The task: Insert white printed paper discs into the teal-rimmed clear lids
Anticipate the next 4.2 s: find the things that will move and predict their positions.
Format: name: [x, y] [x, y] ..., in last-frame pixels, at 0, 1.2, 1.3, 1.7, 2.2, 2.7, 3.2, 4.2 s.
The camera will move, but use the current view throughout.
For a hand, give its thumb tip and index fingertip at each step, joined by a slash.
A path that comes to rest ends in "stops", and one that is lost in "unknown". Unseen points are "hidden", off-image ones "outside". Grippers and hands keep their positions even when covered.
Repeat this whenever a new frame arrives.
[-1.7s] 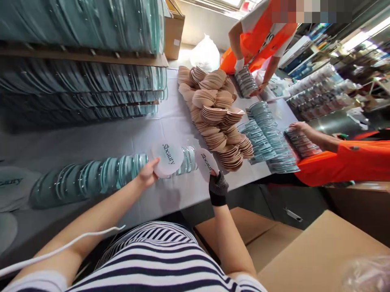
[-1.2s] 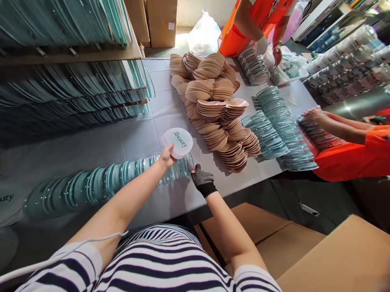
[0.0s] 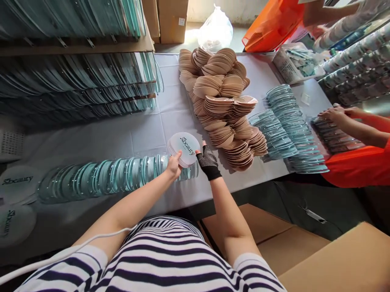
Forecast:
stack of white printed paper discs: [183, 149] [157, 150] [157, 148] [158, 149] [159, 148] [157, 159] [158, 151] [159, 152]
white printed paper disc: [186, 147] [184, 172] [183, 171] hidden hidden hidden hidden hidden
white printed paper disc: hidden hidden hidden hidden hidden [161, 158] [180, 187] [169, 174]
left hand: [181, 150]/[182, 146] [156, 152]/[158, 151] [156, 152]/[158, 151] [156, 152]/[160, 152] [157, 151]/[160, 151] [157, 161]/[159, 159] [155, 152]/[157, 150] [156, 154]/[157, 152]
right hand: [199, 151]/[202, 143] [184, 179]/[187, 179] [186, 177]/[187, 178] [184, 174]/[184, 176] [177, 176]/[177, 179] [164, 168]/[165, 157] [184, 198]/[184, 193] [168, 180]/[168, 181]

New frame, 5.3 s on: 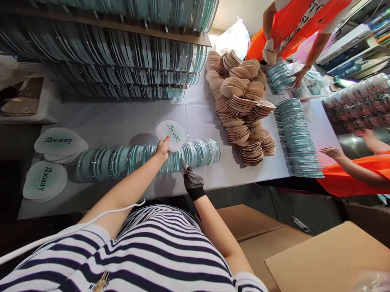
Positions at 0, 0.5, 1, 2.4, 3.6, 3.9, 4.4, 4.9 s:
stack of white printed paper discs: [171, 135] [170, 136] [172, 138] [155, 135] [148, 141] [143, 137] stops
white printed paper disc: hidden hidden [176, 137] [172, 161] hidden hidden hidden hidden
white printed paper disc: hidden hidden hidden hidden [170, 139] [165, 175] [162, 161] hidden
left hand: [168, 136]/[169, 134] [168, 137]/[168, 135] [171, 140]/[171, 138] [153, 136]/[154, 134] [148, 141]/[149, 139] [141, 137]/[143, 134] stops
right hand: [186, 174]/[185, 170] [184, 166]/[182, 167] [190, 146]/[193, 139] [174, 170]/[175, 170] [174, 147]/[174, 146] [168, 182]/[168, 177] [164, 169]/[165, 170] [153, 169]/[154, 171]

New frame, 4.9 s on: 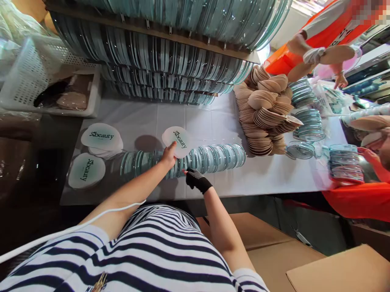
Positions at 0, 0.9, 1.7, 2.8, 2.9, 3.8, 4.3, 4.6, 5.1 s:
stack of white printed paper discs: [177, 141] [163, 138] [164, 141] [160, 145] [152, 143] [154, 146] [156, 150] [149, 151] [140, 145]
white printed paper disc: hidden [184, 184] [178, 166] hidden hidden hidden hidden hidden hidden
white printed paper disc: hidden hidden hidden [184, 153] [179, 177] [169, 169] hidden hidden hidden
white printed paper disc: hidden hidden hidden hidden hidden hidden [160, 149] [165, 151] [156, 172]
left hand: [176, 142]/[177, 140] [160, 138]/[161, 135] [162, 140]/[163, 138] [158, 145]/[159, 143] [151, 142]/[152, 139] [151, 145]/[151, 144] [157, 149]/[157, 147] [152, 149]/[153, 149] [139, 143]/[138, 141]
right hand: [183, 172]/[182, 174] [187, 195]/[187, 186] [179, 172]/[178, 173] [185, 165]/[186, 161] [185, 181]/[187, 175] [168, 179]/[167, 178] [172, 158]/[178, 146] [168, 163]/[168, 156] [156, 184]/[159, 179]

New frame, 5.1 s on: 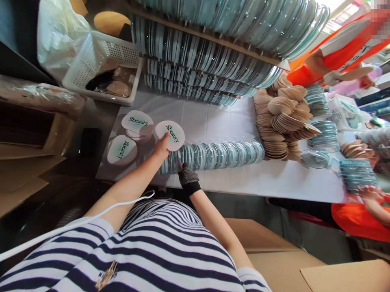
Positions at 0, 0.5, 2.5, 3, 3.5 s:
stack of white printed paper discs: [170, 135] [167, 137] [178, 137] [179, 138] hidden
white printed paper disc: hidden hidden hidden [184, 137] [196, 157]
left hand: [170, 133]/[168, 131] [165, 134]/[165, 132] [175, 135]/[176, 134] [178, 136]/[179, 136] unknown
right hand: [180, 172]/[182, 168] [181, 169]/[180, 169] [183, 152]/[178, 161] [191, 148]/[197, 137] [199, 162]/[201, 159]

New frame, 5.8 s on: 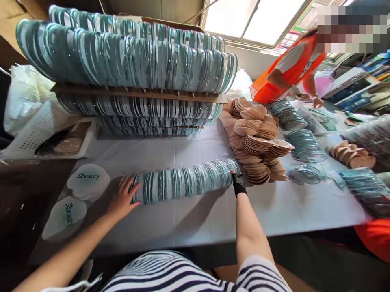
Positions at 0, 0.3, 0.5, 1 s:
row of teal-rimmed clear lids: [185, 182] [176, 161] [161, 158] [207, 177]
left hand: [136, 199]/[139, 184] [127, 168]/[130, 157] [140, 168]/[142, 158] [204, 229]/[207, 227]
right hand: [233, 171]/[239, 172] [220, 162]/[225, 162] [213, 181]/[216, 178] outside

